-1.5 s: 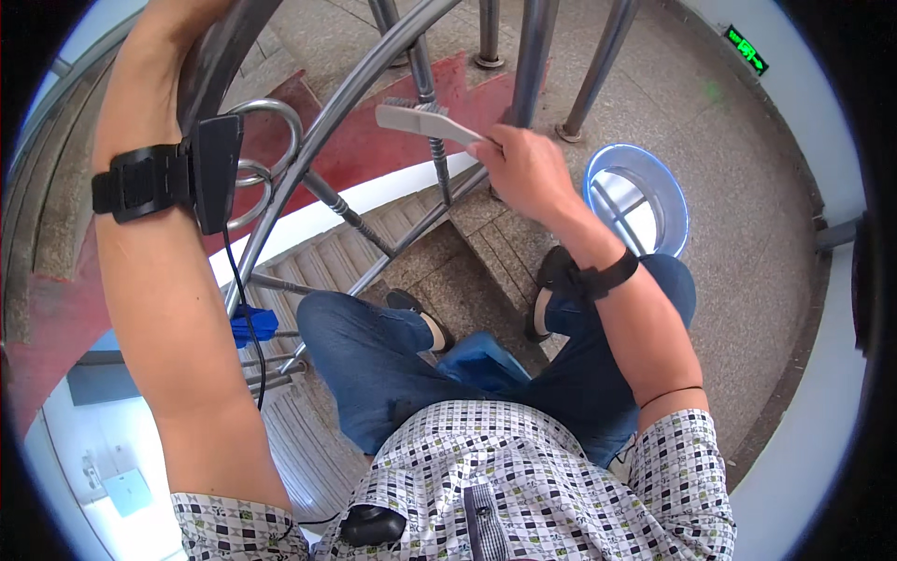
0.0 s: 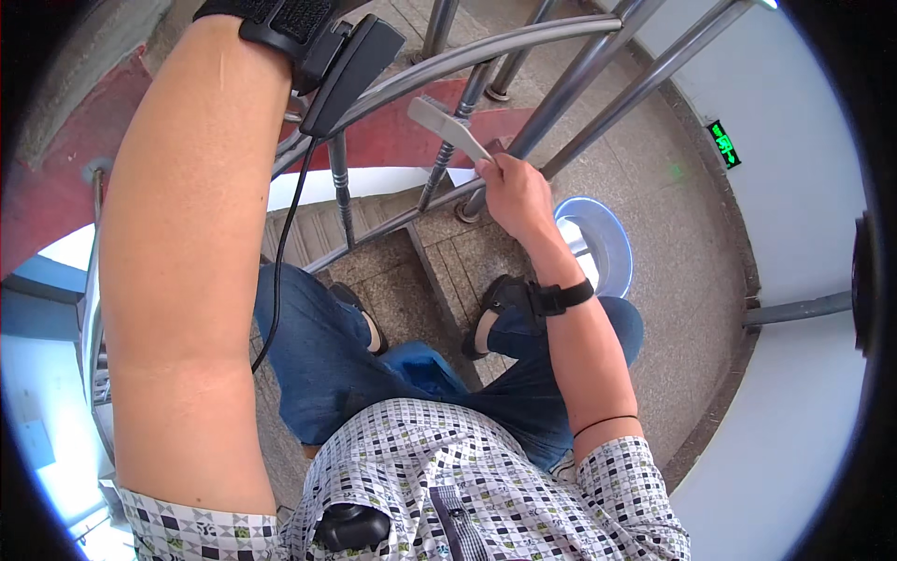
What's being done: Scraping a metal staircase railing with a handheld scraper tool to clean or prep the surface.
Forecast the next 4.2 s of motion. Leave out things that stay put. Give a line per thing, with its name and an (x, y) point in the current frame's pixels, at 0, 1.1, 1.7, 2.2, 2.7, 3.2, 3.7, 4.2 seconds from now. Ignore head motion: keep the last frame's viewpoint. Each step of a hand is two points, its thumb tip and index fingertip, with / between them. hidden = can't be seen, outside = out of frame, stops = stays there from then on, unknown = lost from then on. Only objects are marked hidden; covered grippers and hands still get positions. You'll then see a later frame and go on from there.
beige long-handled scrub brush: (460, 137) (480, 150) (467, 138) (485, 144) (471, 139) (462, 134) (499, 150) (465, 136)
right hand: (484, 161)/(494, 176) (510, 176)/(515, 178) (496, 160)/(498, 161) (518, 170)/(519, 170) (504, 163)/(506, 165) (496, 152)/(496, 153) (535, 171)/(537, 175) (498, 151)/(501, 156)

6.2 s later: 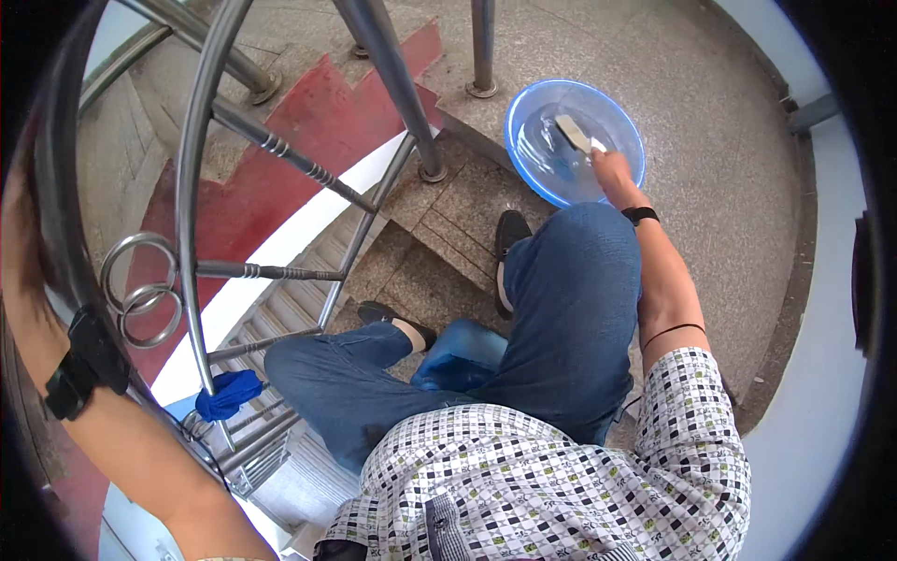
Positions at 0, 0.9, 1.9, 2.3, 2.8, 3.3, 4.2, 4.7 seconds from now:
beige long-handled scrub brush: (582, 142) outside (285, 194) (292, 181) (281, 190) (271, 207) (271, 198) (287, 169)
right hand: (592, 145)/(595, 165) (458, 46)/(443, 58) (281, 202)/(262, 228) (289, 178)/(271, 200) (277, 187)/(256, 212) (260, 209)/(242, 232) (262, 205)/(250, 227) (278, 172)/(262, 196)

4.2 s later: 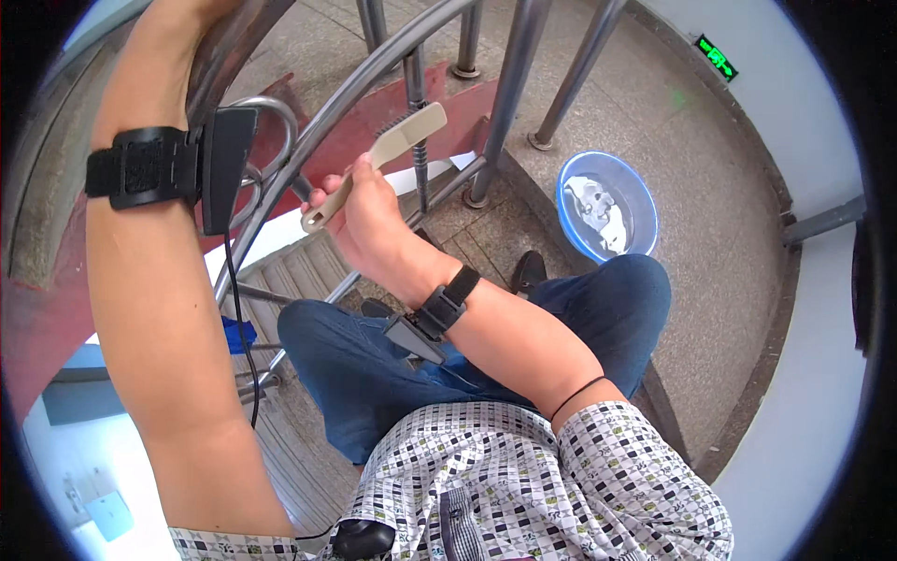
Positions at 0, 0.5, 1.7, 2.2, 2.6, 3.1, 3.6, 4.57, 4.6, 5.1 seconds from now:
beige long-handled scrub brush: (381, 151) (407, 135) (358, 152) (388, 139) (376, 144) (375, 147) (404, 131) (390, 128) (386, 132) (392, 126)
left hand: outside outside (341, 167)/(318, 188) (371, 153)/(349, 173) (359, 157)/(337, 178) (358, 162)/(337, 179) (387, 145)/(367, 163) (369, 140)/(346, 163) (366, 144)/(343, 166) (369, 139)/(351, 160)
right hand: (369, 154)/(348, 168) (396, 133)/(373, 146) (421, 258)/(435, 250) (441, 268)/(453, 255) (462, 282)/(472, 267) (470, 272)/(482, 259) stops

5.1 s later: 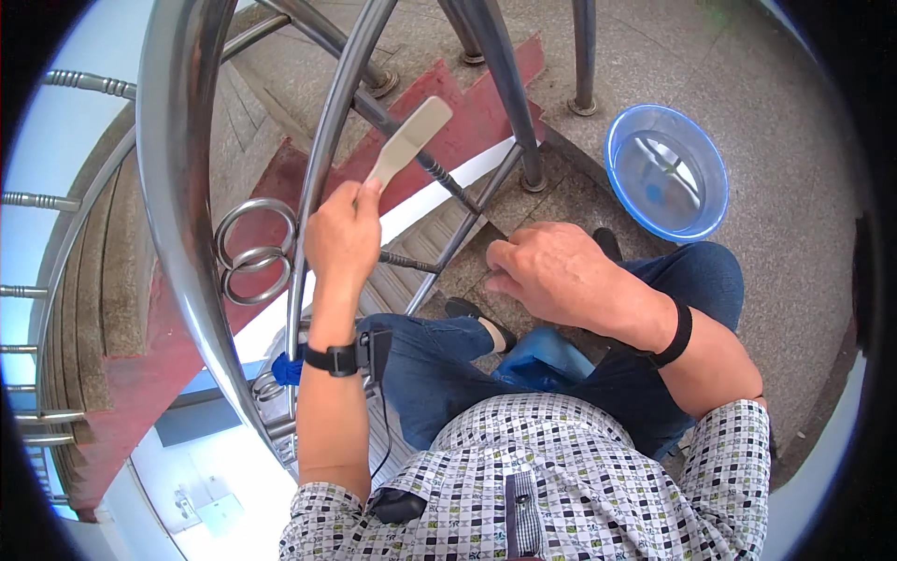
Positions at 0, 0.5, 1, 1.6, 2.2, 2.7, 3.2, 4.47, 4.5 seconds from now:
beige long-handled scrub brush: (392, 158) (364, 195) (401, 147) (385, 163) (366, 196) (404, 157) (382, 174) (416, 170) (416, 176)
left hand: (372, 182)/(367, 201) (348, 216)/(344, 233) (380, 166)/(373, 190) (363, 185)/(358, 205) (350, 219)/(346, 234) (383, 183)/(376, 202) (363, 197)/(358, 213) (423, 211)/(422, 213) (421, 218)/(421, 219)

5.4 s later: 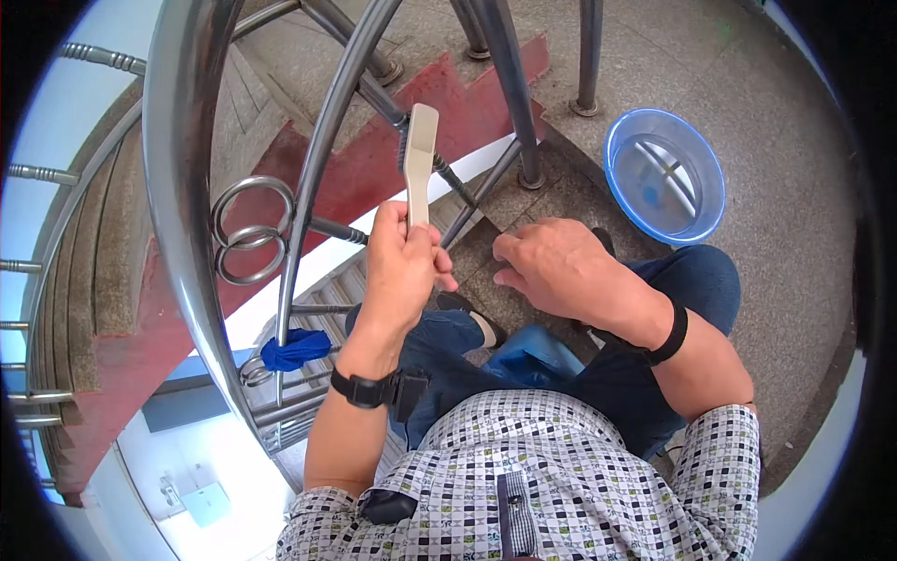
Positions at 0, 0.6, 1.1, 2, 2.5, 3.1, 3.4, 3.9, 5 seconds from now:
beige long-handled scrub brush: (418, 174) (418, 142) (413, 156) (388, 153) (410, 200) (441, 163) (424, 136) (467, 141) (401, 161)
left hand: (422, 222)/(424, 219) (432, 186)/(428, 176) (422, 192)/(422, 187) (365, 173)/(372, 178) (411, 232)/(415, 257) (447, 159)/(484, 175) (418, 116)/(474, 118) (480, 122)/(538, 134) (411, 151)/(437, 160)
right hand: (506, 278)/(517, 258) (508, 271)/(523, 254) (514, 271)/(521, 250) (515, 268)/(520, 252) (513, 270)/(519, 253) (542, 188)/(531, 178) (556, 156)/(552, 145) (568, 142)/(570, 130) (564, 141)/(564, 120)

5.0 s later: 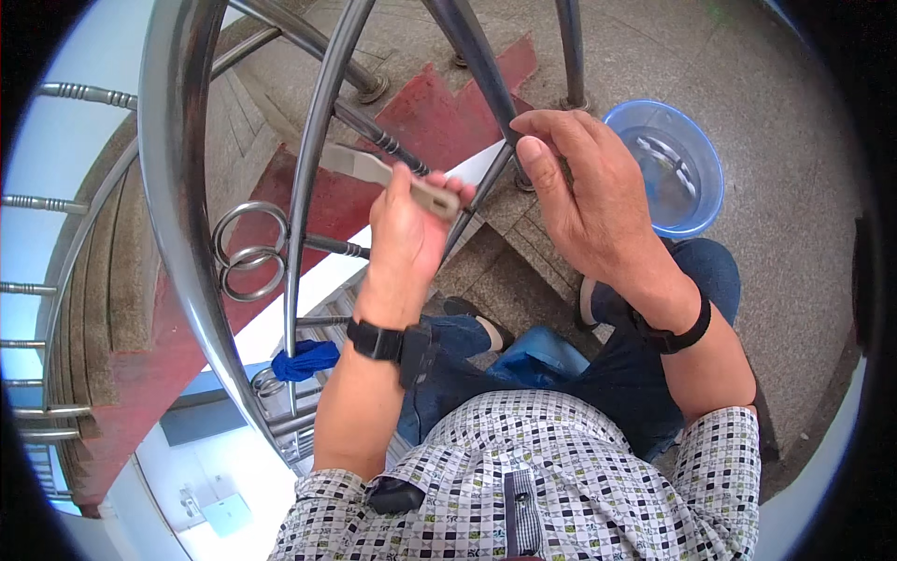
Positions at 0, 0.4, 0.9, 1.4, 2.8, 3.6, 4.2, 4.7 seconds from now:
beige long-handled scrub brush: (387, 175) (408, 194) (364, 201) (395, 164) (394, 166) (392, 171) (384, 197) (402, 170)
left hand: (396, 166)/(422, 172) (410, 226)/(419, 244) (348, 230)/(354, 245) (379, 193)/(381, 206) (382, 193)/(386, 204) (381, 194)/(387, 208) (373, 231)/(377, 239) (396, 204)/(399, 204)
right hand: (528, 145)/(530, 124) (513, 159)/(519, 135) (513, 167)/(519, 142) (515, 168)/(518, 142) (518, 191)/(513, 156) (518, 199)/(511, 165) (519, 206)/(511, 168) (517, 207)/(509, 171)

